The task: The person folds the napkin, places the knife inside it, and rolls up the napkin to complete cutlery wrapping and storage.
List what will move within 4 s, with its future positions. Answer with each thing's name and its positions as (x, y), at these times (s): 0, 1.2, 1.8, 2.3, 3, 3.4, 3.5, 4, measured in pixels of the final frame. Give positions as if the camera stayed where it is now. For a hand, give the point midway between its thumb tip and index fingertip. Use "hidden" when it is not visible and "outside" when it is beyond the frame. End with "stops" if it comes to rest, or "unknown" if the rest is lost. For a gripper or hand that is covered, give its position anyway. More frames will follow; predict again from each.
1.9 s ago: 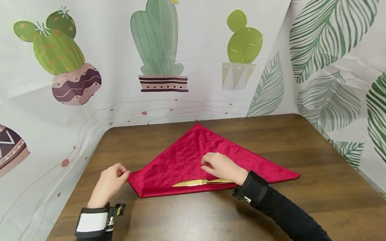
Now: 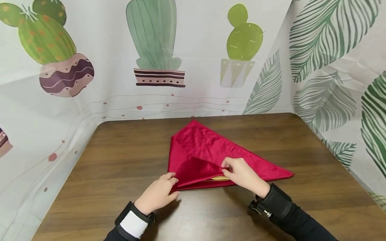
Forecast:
left hand: (175, 186) (180, 198) (176, 174) (172, 158) (173, 153) (187, 167) (192, 172) (211, 192)
right hand: (219, 170) (203, 190) (198, 194) (199, 195) (200, 195) (207, 188) (210, 186) (225, 181)

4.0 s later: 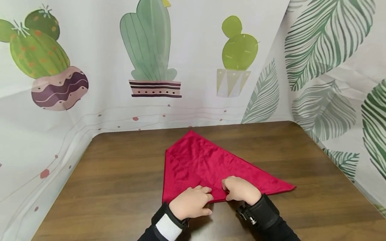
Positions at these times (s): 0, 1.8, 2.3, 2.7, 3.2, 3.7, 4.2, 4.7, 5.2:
red satin napkin: (209, 169) (209, 171) (208, 172) (208, 172) (207, 170) (200, 169) (196, 168) stops
left hand: (208, 207) (209, 213) (210, 213) (209, 212) (209, 199) (212, 179) (212, 180) (209, 184) (189, 190)
right hand: (224, 194) (281, 182) (284, 186) (283, 178) (266, 155) (229, 163) (212, 179) (214, 187) (224, 187)

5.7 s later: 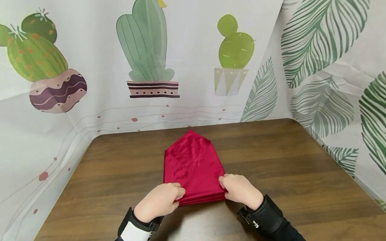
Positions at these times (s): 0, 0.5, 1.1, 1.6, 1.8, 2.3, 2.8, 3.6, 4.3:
left hand: (173, 200) (168, 203) (165, 205) (164, 206) (164, 206) (163, 207) (192, 210) (190, 215) (190, 217)
right hand: (224, 190) (222, 194) (223, 195) (222, 195) (219, 197) (215, 201) (215, 201) (212, 197) (208, 179)

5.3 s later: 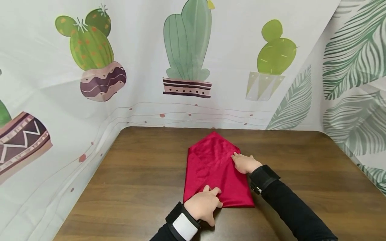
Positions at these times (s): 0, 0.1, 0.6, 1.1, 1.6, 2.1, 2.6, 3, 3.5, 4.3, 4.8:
left hand: (215, 217) (215, 218) (215, 217) (214, 213) (203, 201) (204, 199) (205, 193) (205, 192) (207, 193) (198, 193) (198, 191)
right hand: (230, 160) (230, 159) (230, 157) (231, 184) (234, 203) (230, 200) (230, 197) (231, 196) (233, 198) (240, 196) (239, 191)

